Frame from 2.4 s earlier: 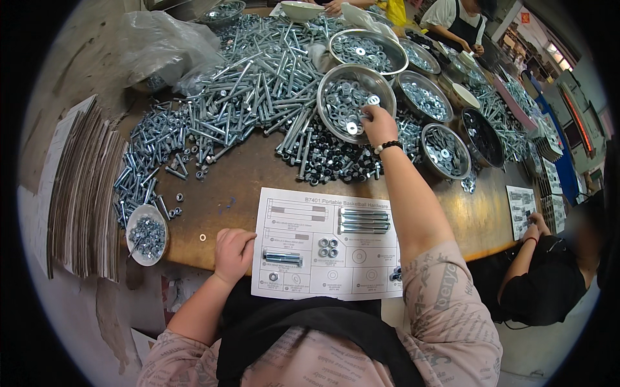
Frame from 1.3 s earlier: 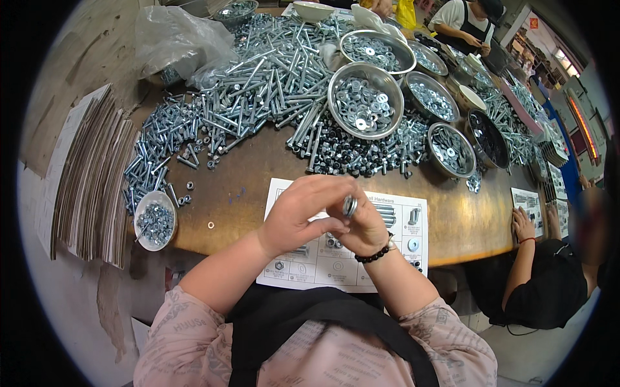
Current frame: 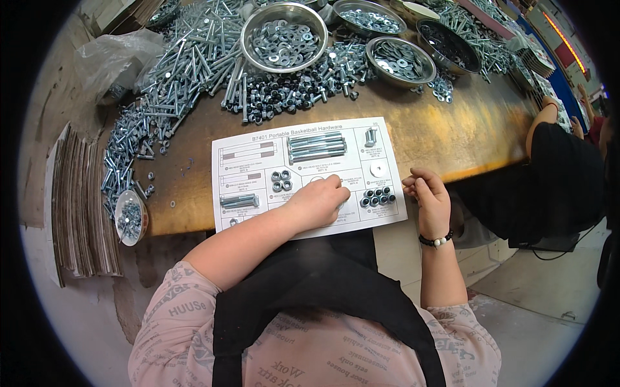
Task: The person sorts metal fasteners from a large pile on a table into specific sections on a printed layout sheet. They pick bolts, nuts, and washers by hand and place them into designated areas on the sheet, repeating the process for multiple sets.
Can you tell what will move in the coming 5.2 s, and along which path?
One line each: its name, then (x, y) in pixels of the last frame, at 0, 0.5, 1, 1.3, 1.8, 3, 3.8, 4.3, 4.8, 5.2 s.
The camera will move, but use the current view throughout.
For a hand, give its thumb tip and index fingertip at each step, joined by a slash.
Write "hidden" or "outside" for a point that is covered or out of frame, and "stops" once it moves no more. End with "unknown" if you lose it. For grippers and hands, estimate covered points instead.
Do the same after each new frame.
printed layout sheet with fasteners: (308, 178) (307, 181) (316, 180) (366, 176) (433, 165) hidden hidden hidden hidden hidden
small stack of silver washers: hidden (340, 202) (352, 199) (405, 191) (468, 174) hidden hidden hidden hidden hidden
left hand: (333, 207)/(343, 198) (217, 189)/(213, 172) (218, 189)/(223, 174) (275, 183)/(280, 164) (380, 172)/(383, 155) (183, 241)/(188, 233) (187, 234)/(193, 220) (202, 260)/(209, 256) (179, 257)/(190, 241) (80, 292)/(71, 273)
right hand: (417, 180)/(410, 170) (404, 207)/(404, 199) (416, 201)/(412, 195) (458, 197)/(457, 192) (448, 212)/(456, 204) (212, 157)/(210, 131) (196, 262)/(174, 240) (201, 264)/(188, 249) (171, 280)/(145, 259) (195, 273)/(174, 270)

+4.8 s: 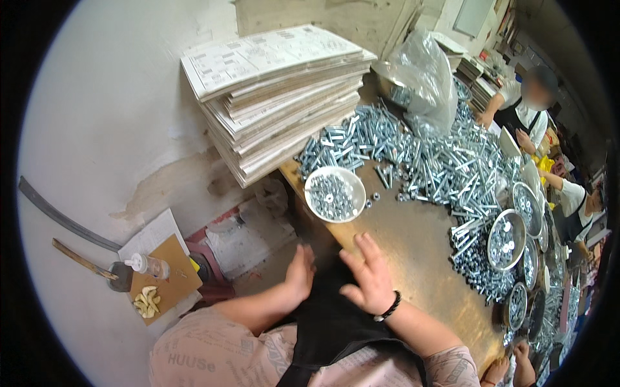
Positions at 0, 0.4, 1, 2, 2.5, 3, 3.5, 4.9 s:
thin stack of printed layout sheets: (271, 55) (271, 55) (287, 39) (415, 296) stops
left hand: (298, 245)/(311, 244) (245, 168)/(262, 140) (209, 64)/(226, 42) (361, 296)/(381, 292) (391, 254)/(403, 232) (393, 135)/(394, 118) (409, 138)/(401, 131) (381, 198)/(388, 188)
right hand: (336, 291)/(341, 255) (328, 292)/(320, 273) (381, 308)/(384, 291) (472, 353)/(477, 345) (458, 322)/(472, 311) (412, 287)/(423, 267) (409, 291)/(421, 271) (412, 287)/(423, 267)

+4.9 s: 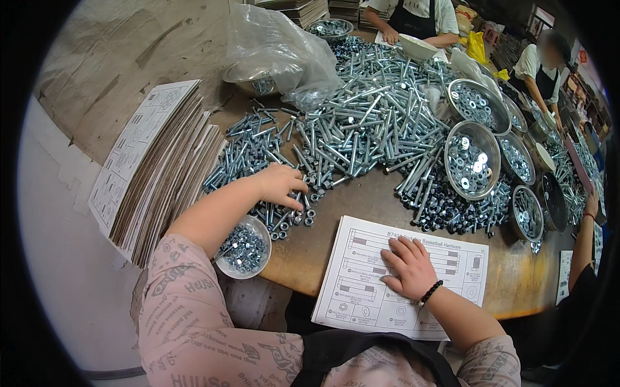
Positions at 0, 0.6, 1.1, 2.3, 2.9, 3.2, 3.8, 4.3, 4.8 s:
bunch of long silver bolts: hidden hidden hidden (305, 160) (349, 169) (396, 246) (447, 257) (433, 252) (430, 252)
left hand: (298, 209)/(303, 191) (296, 207)/(295, 202) (291, 166)/(299, 160) (301, 151)/(309, 145) (339, 184)/(341, 176) (399, 249)/(402, 242) (427, 251)/(436, 240) (408, 261)/(414, 241) (418, 258)/(427, 236)
right hand: (384, 278)/(385, 252) (384, 277)/(385, 252) (385, 276)/(386, 251) (383, 278)/(384, 252) (383, 270)/(386, 244) (406, 232)/(392, 220) (484, 247)/(484, 258) (450, 248)/(455, 246) (440, 262)/(443, 253)

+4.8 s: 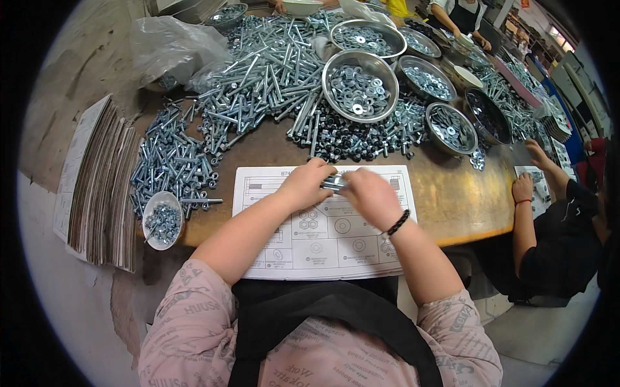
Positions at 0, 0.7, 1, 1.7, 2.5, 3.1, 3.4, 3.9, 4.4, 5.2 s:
pair of short silver bolts: hidden hidden hidden hidden (403, 126) (392, 185) (393, 185) (392, 184) hidden hidden
left hand: (329, 195)/(332, 171) (326, 203)/(330, 174) (331, 203)/(332, 174) (339, 203)/(337, 176) (339, 205)/(336, 180) (335, 193)/(333, 168) (375, 195)/(383, 176) (388, 194)/(391, 176) (333, 153)/(342, 141) (336, 151)/(337, 146)
right hand: (347, 190)/(348, 181) (384, 163)/(370, 154) (366, 193)/(366, 187) (393, 148)/(391, 141) (402, 129)/(403, 125) (401, 194)/(400, 187) (402, 191)/(396, 180) (398, 179)/(396, 175) (366, 159)/(368, 147) (352, 144)/(353, 138)

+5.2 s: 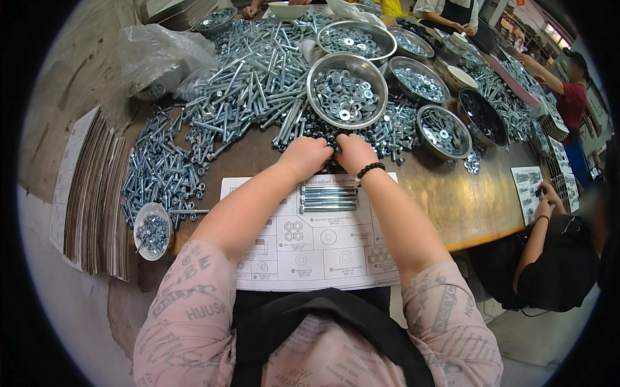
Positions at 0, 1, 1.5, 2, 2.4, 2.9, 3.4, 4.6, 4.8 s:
pair of black-topped lock nuts: (328, 147) (363, 250) (366, 249) (370, 249) (375, 252) (377, 255) stops
pair of black-topped lock nuts: (338, 147) (384, 247) (391, 251) (391, 252) stops
left hand: (323, 159)/(324, 154) (360, 256)/(366, 243) (369, 260)/(377, 254) (365, 255)/(372, 245) (371, 258)/(377, 249) (364, 255)/(377, 249) (349, 227)/(358, 216) (302, 173)/(311, 170) (301, 168)/(309, 161)
right hand: (339, 151)/(341, 145) (391, 253)/(389, 241) (393, 257)/(391, 248) (390, 260)/(389, 248) (395, 262)/(393, 249) (394, 261)/(393, 249) (395, 236)/(395, 224) (339, 166)/(330, 162) (344, 163)/(336, 154)

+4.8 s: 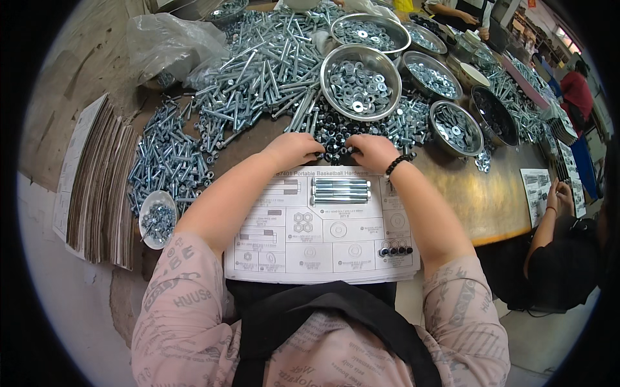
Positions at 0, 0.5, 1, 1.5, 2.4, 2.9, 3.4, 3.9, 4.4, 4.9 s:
pair of black-topped lock nuts: (319, 155) (381, 228) (379, 231) (382, 230) (388, 245) (388, 245) hidden hidden hidden hidden
pair of black-topped lock nuts: (349, 151) (400, 207) (406, 237) (405, 234) (402, 242) stops
pair of silver hex nuts: hidden hidden hidden hidden hidden (206, 182) (225, 185) (227, 188) (226, 188) (291, 201)
pair of silver hex nuts: hidden hidden hidden hidden hidden hidden hidden (219, 160) (257, 156) (309, 224)
left hand: (312, 160)/(321, 152) (374, 234)/(380, 225) (367, 238)/(373, 228) (372, 232)/(381, 225) (346, 222)/(359, 211) (202, 189)/(197, 171) (230, 190)/(223, 182) (227, 185)/(224, 182) (228, 193)/(223, 186) (292, 210)/(293, 199)
right hand: (356, 155)/(348, 147) (401, 214)/(397, 205) (404, 240)/(403, 232) (404, 239)/(402, 231) (415, 226)/(409, 218) (318, 190)/(311, 185) (233, 156)/(227, 151) (228, 167)/(221, 158) (257, 165)/(252, 153) (317, 235)/(314, 219)

